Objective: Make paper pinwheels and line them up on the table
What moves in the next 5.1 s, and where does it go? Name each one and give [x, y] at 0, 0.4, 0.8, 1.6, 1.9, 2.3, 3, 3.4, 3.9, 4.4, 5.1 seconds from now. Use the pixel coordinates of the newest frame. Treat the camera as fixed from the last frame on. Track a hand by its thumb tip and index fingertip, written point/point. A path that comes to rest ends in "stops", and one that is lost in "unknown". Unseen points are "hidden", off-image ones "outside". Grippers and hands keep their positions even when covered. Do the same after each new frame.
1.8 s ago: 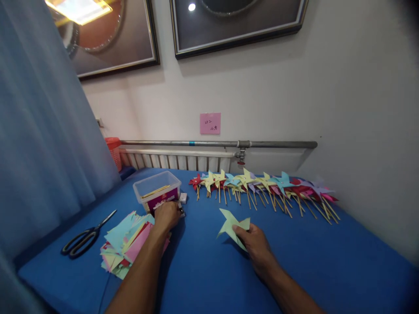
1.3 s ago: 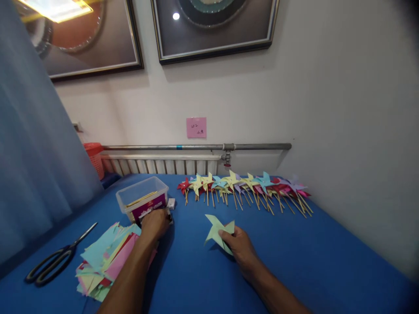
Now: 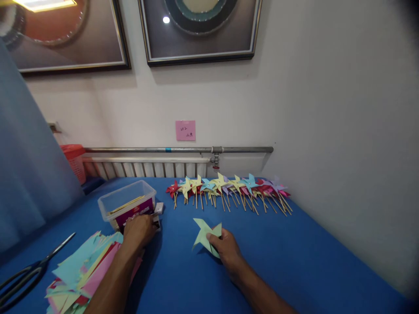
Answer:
left hand: [151, 225]/[151, 227] [149, 224]/[148, 228] [146, 226]/[147, 229] [149, 218]/[151, 220] [157, 217]/[158, 217] [191, 240]/[193, 246] [181, 239]/[184, 241] [198, 235]/[200, 236] [202, 236]/[203, 237] [200, 236]/[200, 239] [198, 235]/[198, 238]

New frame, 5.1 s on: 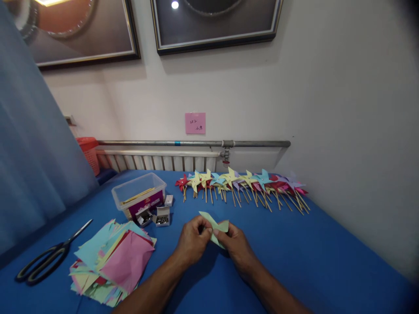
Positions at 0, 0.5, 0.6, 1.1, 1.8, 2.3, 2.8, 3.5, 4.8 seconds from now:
left hand: [209, 230]/[210, 232] [210, 230]/[210, 232] [210, 230]/[210, 232] [209, 230]/[207, 231] [212, 228]/[208, 218] [209, 222]/[204, 210] [215, 229]/[208, 220] [214, 230]/[209, 227] [150, 179]/[149, 181]
right hand: [213, 227]/[215, 231] [212, 228]/[213, 230] [212, 228]/[214, 230] [212, 228]/[213, 230] [212, 227]/[212, 227] [212, 227]/[212, 220] [212, 228]/[213, 227] stops

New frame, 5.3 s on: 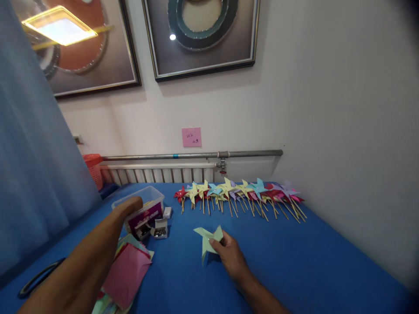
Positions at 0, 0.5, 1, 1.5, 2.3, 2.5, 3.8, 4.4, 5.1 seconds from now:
light green paper pinwheel: [209, 240] [211, 238] [213, 236] [213, 233] [216, 230] [215, 229] [212, 233] stops
thin wooden stick: hidden hidden [199, 231] [202, 232] [202, 231] [204, 232] [205, 237] hidden hidden
right hand: [209, 237]/[210, 238] [209, 235]/[210, 233] [211, 235]/[213, 233] [210, 228]/[214, 226] [213, 228]/[215, 226] [213, 228]/[215, 226] [209, 230]/[212, 229] stops

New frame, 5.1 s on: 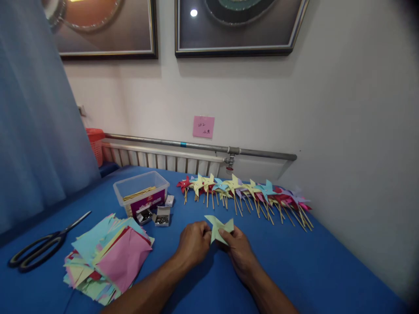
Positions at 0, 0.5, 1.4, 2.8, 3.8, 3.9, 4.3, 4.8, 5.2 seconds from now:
light green paper pinwheel: [219, 229] [220, 229] [220, 229] [219, 229] [220, 230] [220, 230] [220, 229] [224, 225] [215, 211]
thin wooden stick: hidden hidden hidden hidden hidden hidden hidden [215, 236] [206, 234]
left hand: [208, 233]/[210, 237] [208, 233]/[210, 238] [208, 234]/[211, 239] [208, 234]/[210, 240] [209, 234]/[211, 240] [209, 234]/[211, 240] [208, 234]/[211, 240] [212, 236]/[213, 241] [212, 225]/[208, 228]
right hand: [218, 227]/[218, 225] [218, 227]/[218, 225] [217, 227]/[217, 224] [219, 226]/[218, 223] [219, 226]/[218, 223] [218, 226]/[218, 223] [218, 226]/[218, 222] [225, 222]/[225, 220] [216, 226]/[217, 233]

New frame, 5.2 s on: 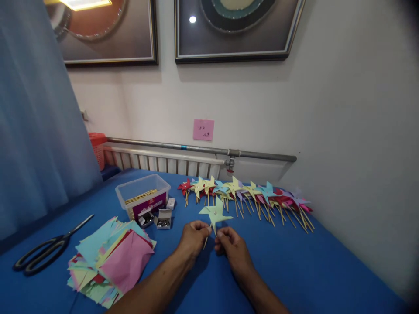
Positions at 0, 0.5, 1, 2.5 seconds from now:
light green paper pinwheel: [215, 214] [210, 210] [208, 209] [248, 190]
thin wooden stick: [208, 236] [209, 234] [208, 234] [251, 204]
small metal thumbtack: [215, 214] [210, 210] [208, 209] hidden
left hand: [213, 227]/[209, 230] [213, 225]/[209, 230] [212, 223]/[207, 229] [217, 247]/[218, 250]
right hand: [217, 229]/[218, 236] [210, 243]/[211, 251] [210, 245]/[211, 251] [249, 214]/[247, 219]

